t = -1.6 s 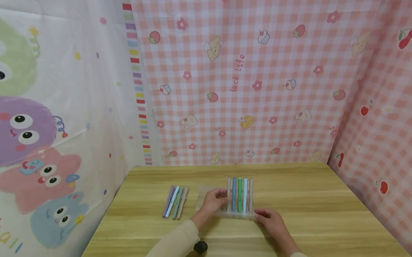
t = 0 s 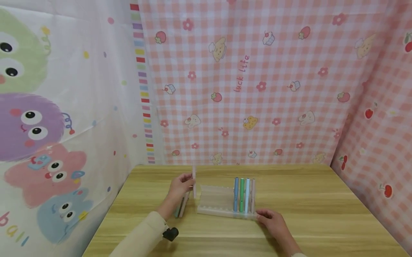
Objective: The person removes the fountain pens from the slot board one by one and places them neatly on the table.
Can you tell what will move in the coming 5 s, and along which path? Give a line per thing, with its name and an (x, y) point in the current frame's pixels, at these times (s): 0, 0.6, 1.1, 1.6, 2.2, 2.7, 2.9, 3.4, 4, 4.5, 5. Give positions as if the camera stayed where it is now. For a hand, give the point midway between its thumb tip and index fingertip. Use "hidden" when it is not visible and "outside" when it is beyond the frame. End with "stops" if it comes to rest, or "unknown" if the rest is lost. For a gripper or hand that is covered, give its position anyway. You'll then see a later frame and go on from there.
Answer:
pale pink fountain pen: (194, 181) (170, 183) (165, 187) (163, 195) (164, 197) stops
left hand: (195, 174) (171, 177) (166, 182) (166, 189) (167, 191) (168, 193) (167, 193) (165, 193) (166, 193) (166, 192) (171, 183)

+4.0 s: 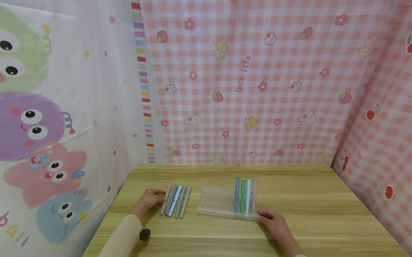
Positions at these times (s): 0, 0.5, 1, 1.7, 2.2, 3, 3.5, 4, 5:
darker blue fountain pen: (237, 196) (237, 196) (237, 196) (237, 196) (237, 196) (237, 196) (237, 195) (237, 196) (200, 181)
left hand: (166, 193) (166, 192) (172, 183) (201, 180) (220, 187) (233, 194) (235, 193) (236, 194) (200, 176)

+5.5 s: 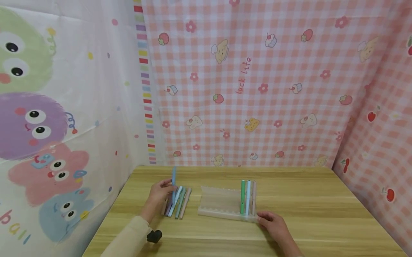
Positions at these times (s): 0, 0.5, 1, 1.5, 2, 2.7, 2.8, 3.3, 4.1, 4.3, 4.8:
darker blue fountain pen: (174, 185) (163, 189) (158, 197) (159, 199) (162, 200) stops
left hand: (175, 181) (164, 186) (161, 192) (162, 194) (163, 194) (170, 188) (173, 188) (193, 189) (223, 196) (230, 197) (239, 196)

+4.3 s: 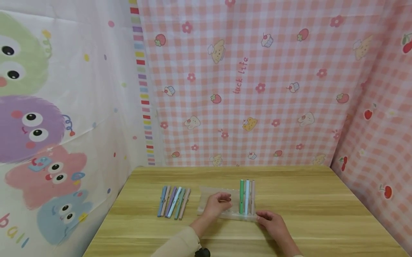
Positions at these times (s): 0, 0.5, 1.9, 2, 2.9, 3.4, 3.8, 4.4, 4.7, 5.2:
bright green fountain pen: (242, 197) (242, 197) (225, 189) (219, 188) (177, 190) (158, 192) (154, 197) (155, 199) (156, 201) (158, 202)
left hand: (229, 196) (238, 195) (223, 185) (217, 183) (179, 185) (159, 188) (157, 193) (157, 194) (157, 195) (159, 191)

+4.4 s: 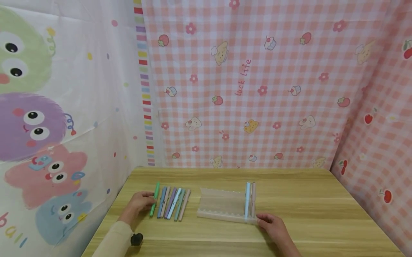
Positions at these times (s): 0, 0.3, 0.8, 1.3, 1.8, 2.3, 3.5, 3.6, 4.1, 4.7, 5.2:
light blue fountain pen: (247, 200) (247, 200) (247, 200) (247, 200) (247, 200) (247, 200) (247, 199) (248, 199) (247, 200) (246, 196) (234, 190)
left hand: (157, 195) (157, 196) (159, 192) (174, 187) (200, 188) (221, 195) (244, 198) (245, 198) (246, 199) (245, 194) (233, 185)

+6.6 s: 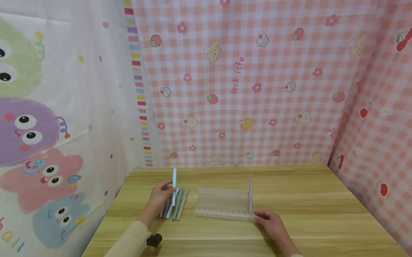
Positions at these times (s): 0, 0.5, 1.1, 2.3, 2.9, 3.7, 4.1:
light blue fountain pen: (174, 187) (159, 190) (149, 197) (151, 201) (151, 205) (151, 205) hidden
left hand: (176, 183) (161, 186) (152, 191) (154, 197) (153, 195) (168, 187) (181, 187)

